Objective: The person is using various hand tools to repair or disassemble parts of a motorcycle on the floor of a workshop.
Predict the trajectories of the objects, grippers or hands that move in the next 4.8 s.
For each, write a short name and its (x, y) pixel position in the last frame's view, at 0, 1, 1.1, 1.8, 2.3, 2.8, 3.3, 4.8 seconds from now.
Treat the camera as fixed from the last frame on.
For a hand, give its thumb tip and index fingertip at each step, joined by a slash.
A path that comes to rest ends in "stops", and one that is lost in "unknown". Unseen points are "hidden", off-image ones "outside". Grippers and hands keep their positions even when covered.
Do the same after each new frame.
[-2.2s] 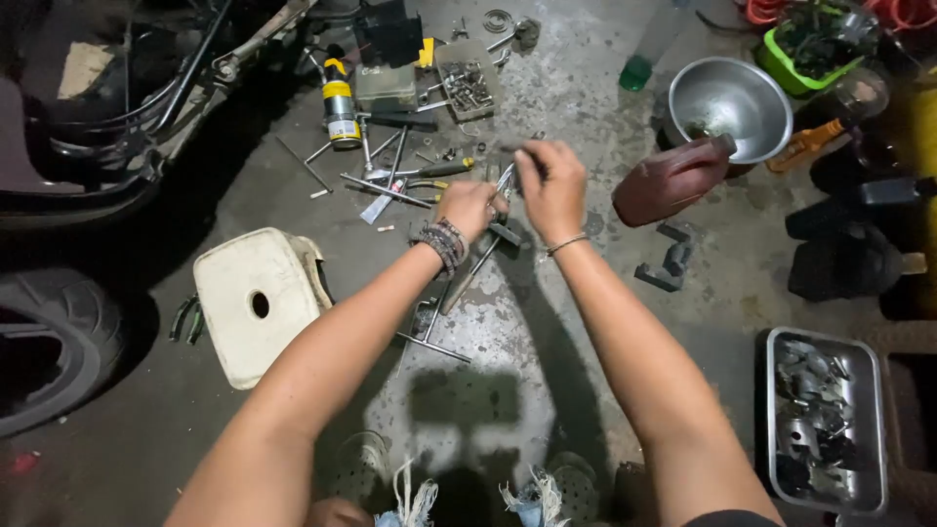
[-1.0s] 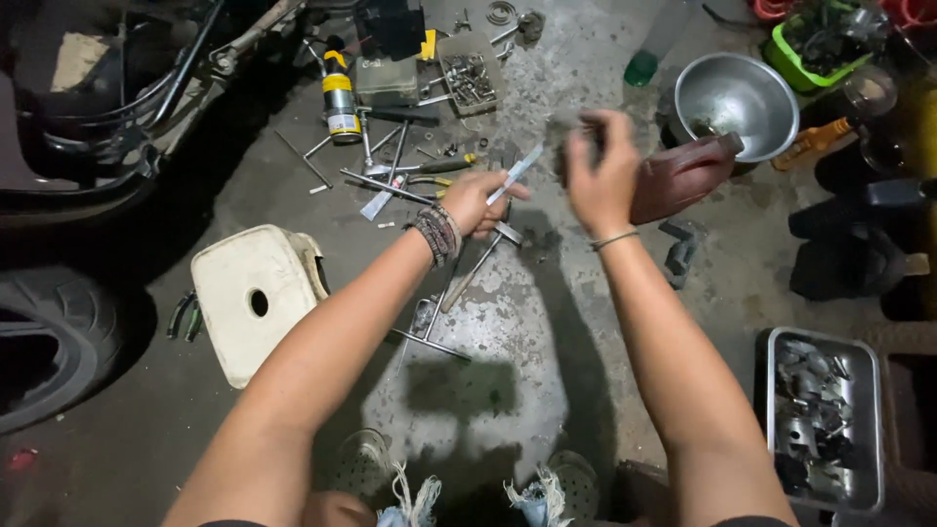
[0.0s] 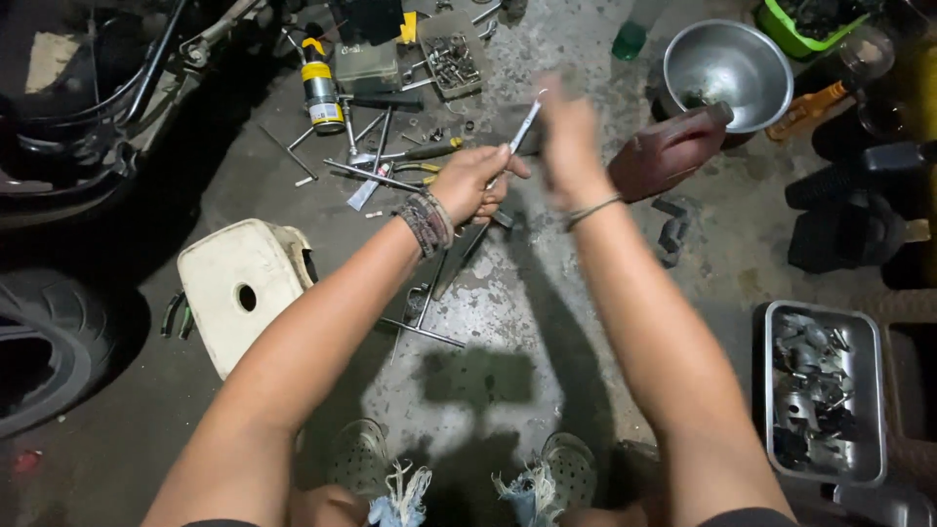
dirty grey rag: (536, 135) (482, 171) (469, 177) (477, 261) (469, 246) (441, 248) (446, 252) (559, 147)
offset ring wrench: (517, 141) (463, 133) (454, 136) (354, 200) (371, 208) (386, 224) (391, 220) (388, 236)
long T-handle socket wrench: (432, 290) (432, 290) (432, 290) (432, 290) (432, 290) (432, 290) (383, 152) (432, 159)
left hand: (503, 148)/(522, 174) (484, 142)/(486, 143) (464, 135)/(470, 156) (354, 169)/(354, 182) (375, 225)/(374, 225) (392, 239)/(383, 239) (400, 242)/(393, 232) (497, 209)/(503, 221)
right hand: (549, 84)/(533, 111) (477, 183)/(474, 160) (464, 183)/(462, 176) (477, 265)/(494, 260) (475, 251)/(484, 251) (442, 252)/(459, 254) (441, 249)/(460, 260) (576, 122)/(600, 130)

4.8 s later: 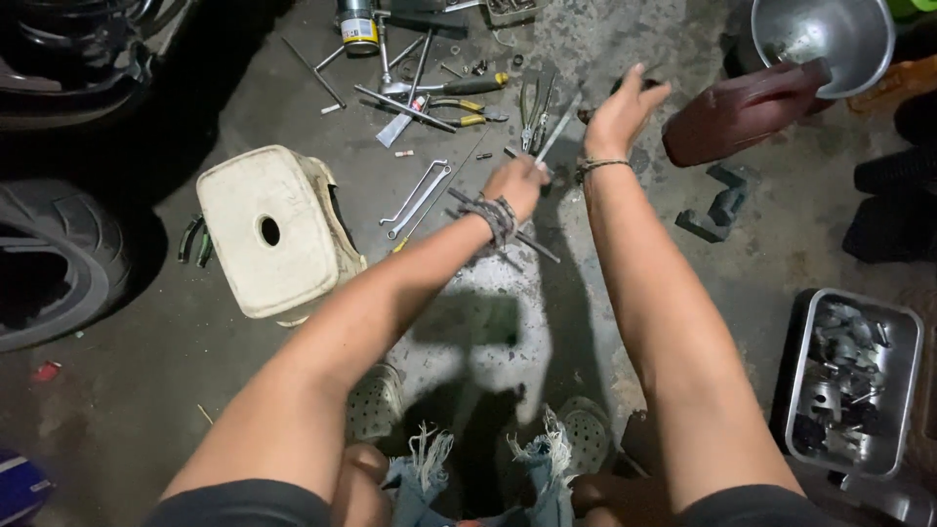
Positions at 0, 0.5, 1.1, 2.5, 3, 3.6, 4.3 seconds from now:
dirty grey rag: (615, 100) (562, 101) (762, 66) (546, 137) (529, 189) (613, 56) (589, 72)
long T-handle socket wrench: (545, 149) (558, 101) (600, 122) (544, 118) (500, 178) (479, 144) (476, 126)
left hand: (538, 170)/(542, 183) (536, 146)/(528, 157) (526, 154)/(514, 152) (514, 73)/(554, 19) (473, 133)/(472, 135) (478, 151)/(476, 149) (463, 129)/(462, 145)
right hand: (642, 71)/(667, 82) (558, 87)/(571, 110) (755, 43)/(759, 49) (533, 128)/(533, 125) (537, 196)/(539, 192) (594, 54)/(607, 33) (570, 74)/(587, 86)

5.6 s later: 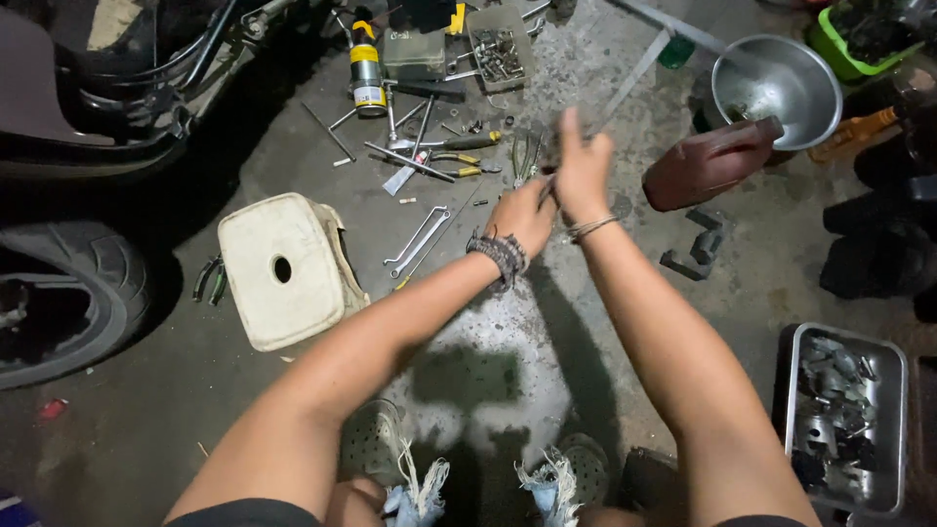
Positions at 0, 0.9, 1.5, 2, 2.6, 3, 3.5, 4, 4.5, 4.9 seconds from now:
dirty grey rag: (564, 164) (496, 223) (493, 160) (547, 120) (525, 142) (513, 159) (538, 225) (460, 268) (469, 261) (472, 266)
long T-handle socket wrench: (603, 117) (455, 155) (480, 177) (514, 179) (425, 181) (413, 175) (432, 203) (430, 234) (438, 235) (432, 214)
left hand: (552, 198)/(548, 185) (364, 28)/(409, 50) (517, 146)/(531, 152) (535, 191)/(529, 194) (499, 155)/(483, 167) (481, 139)/(478, 128) (452, 157)/(450, 162) (447, 219)/(446, 228) (453, 239)/(449, 247) (445, 230)/(440, 232)
right hand: (569, 115)/(560, 142) (483, 229)/(506, 221) (506, 166)/(491, 152) (560, 104)/(543, 94) (516, 136)/(522, 134) (515, 173)/(538, 165) (547, 233)/(544, 230) (467, 274)/(462, 269) (463, 250)/(474, 264) (471, 271)/(479, 273)

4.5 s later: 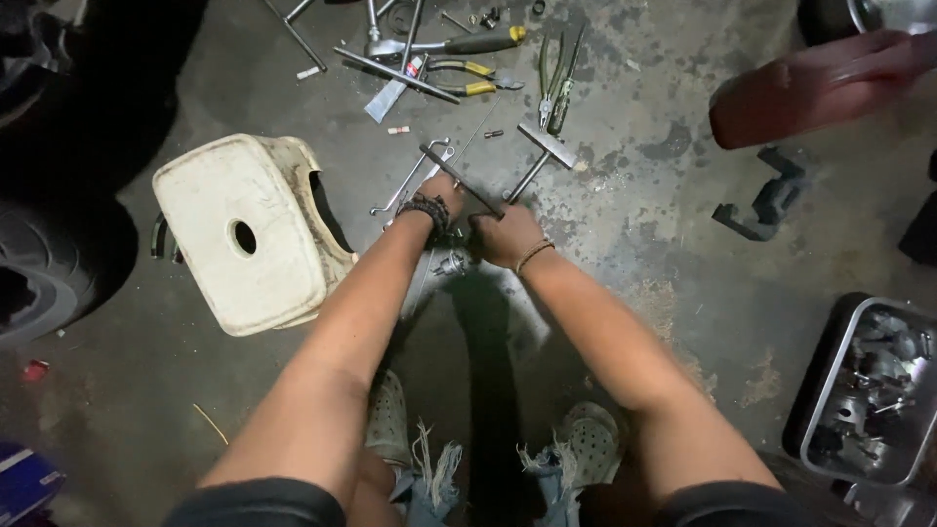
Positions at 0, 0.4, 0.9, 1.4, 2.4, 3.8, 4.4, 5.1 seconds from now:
dirty grey rag: (477, 228) (480, 225) (467, 223) (481, 219) (509, 222) (615, 205) (710, 22) (681, 41)
long T-handle socket wrench: (436, 217) (425, 198) (455, 223) stops
thin yellow-handled screwdriver: (425, 190) (425, 190) (425, 190) (425, 190) (426, 176) (536, 149) (553, 8) (598, 62)
left hand: (457, 184)/(453, 191) (447, 177)/(441, 176) (449, 193)/(446, 186) (440, 224)/(436, 226) (434, 201)/(428, 213) (533, 176)/(514, 173) (533, 85)/(549, 103) (601, 120)/(620, 141)
right hand: (469, 217)/(483, 231) (480, 233)/(489, 233) (474, 226)/(475, 224) (486, 218)/(486, 226) (511, 230)/(518, 210) (595, 190)/(601, 194) outside (724, 4)/(690, 16)

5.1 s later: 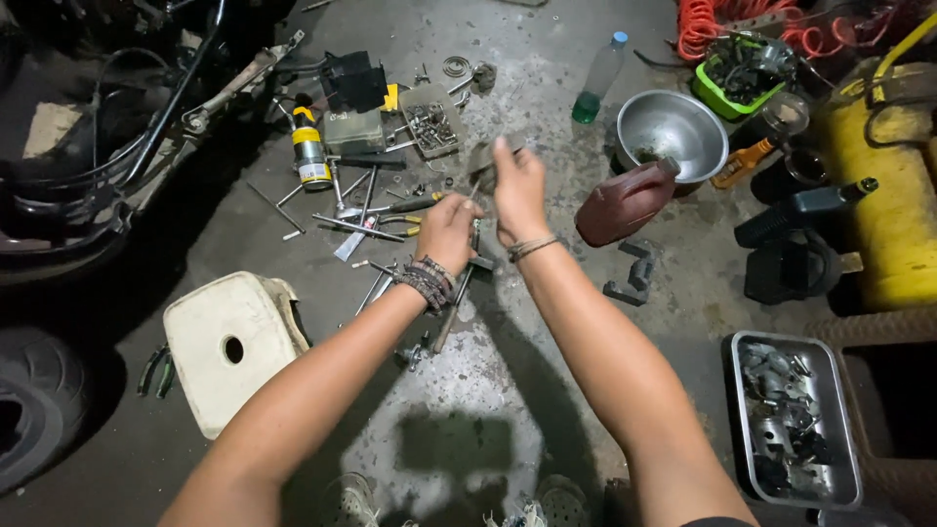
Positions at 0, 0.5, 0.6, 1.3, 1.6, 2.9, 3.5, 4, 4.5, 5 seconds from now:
dirty grey rag: (489, 161) (484, 177) (505, 153) (463, 164) (480, 164) (469, 220) (523, 183) (485, 180) (533, 216) (480, 272)
thin yellow-handled screwdriver: (473, 193) (477, 196) (492, 186) (472, 166) (492, 148) (446, 227) (494, 206) (468, 209) (397, 283) (378, 295)
left hand: (463, 205)/(479, 217) (468, 202)/(484, 214) (477, 203)/(492, 217) (451, 193)/(461, 209) (451, 176)/(447, 188) (439, 222)/(420, 230) (479, 210)/(471, 243) (465, 206)/(459, 238) (388, 298)/(385, 290) (380, 331)/(373, 340)
right hand: (499, 142)/(490, 151) (497, 151)/(492, 177) (531, 127)/(515, 152) (479, 147)/(474, 166) (490, 140)/(476, 137) (446, 228)/(474, 242) (540, 135)/(530, 169) (492, 155)/(477, 167) (523, 193)/(550, 202) (484, 281)/(496, 282)

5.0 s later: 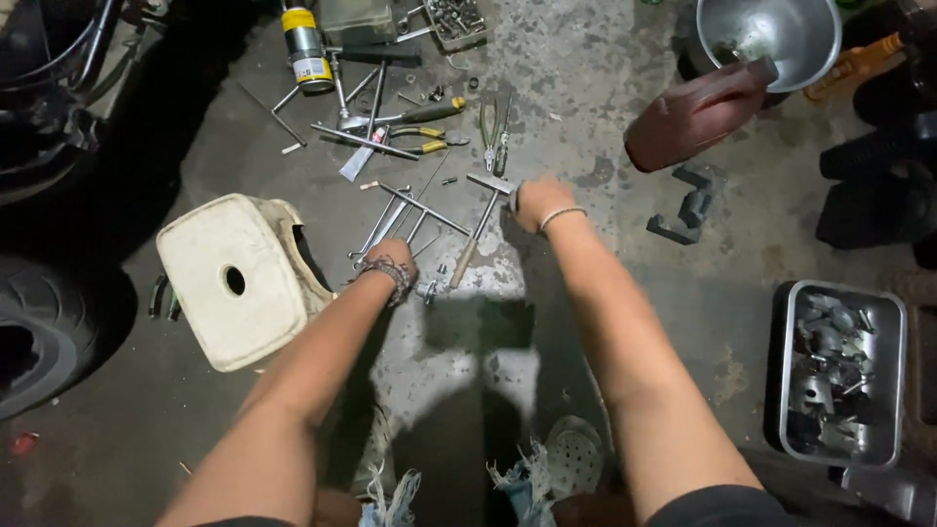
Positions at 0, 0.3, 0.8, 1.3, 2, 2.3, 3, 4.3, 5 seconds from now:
dirty grey rag: (517, 199) (494, 211) (479, 217) (488, 212) (468, 183) (487, 136) (577, 122) (492, 138) (515, 138)
thin yellow-handled screwdriver: (401, 228) (371, 222) (371, 222) (371, 222) hidden hidden hidden hidden hidden
small metal hammer: (474, 239) (474, 239) (483, 216) (494, 223) (464, 210) (452, 143) (482, 174) (443, 206) (440, 195)
left hand: (405, 258)/(397, 266) (431, 227)/(418, 235) (450, 224)/(447, 222) (463, 207)/(454, 216) (452, 147)/(455, 157) (428, 127)/(439, 147) (492, 170)/(485, 179) (489, 188)/(480, 199) (488, 180)/(476, 187)
right hand: (521, 211)/(535, 212) (495, 220)/(509, 223) (479, 219)/(493, 226) (487, 204)/(505, 213) (457, 181)/(476, 197) (479, 128)/(490, 94) (574, 103)/(601, 94) (499, 131)/(512, 143) (510, 118)/(507, 142)

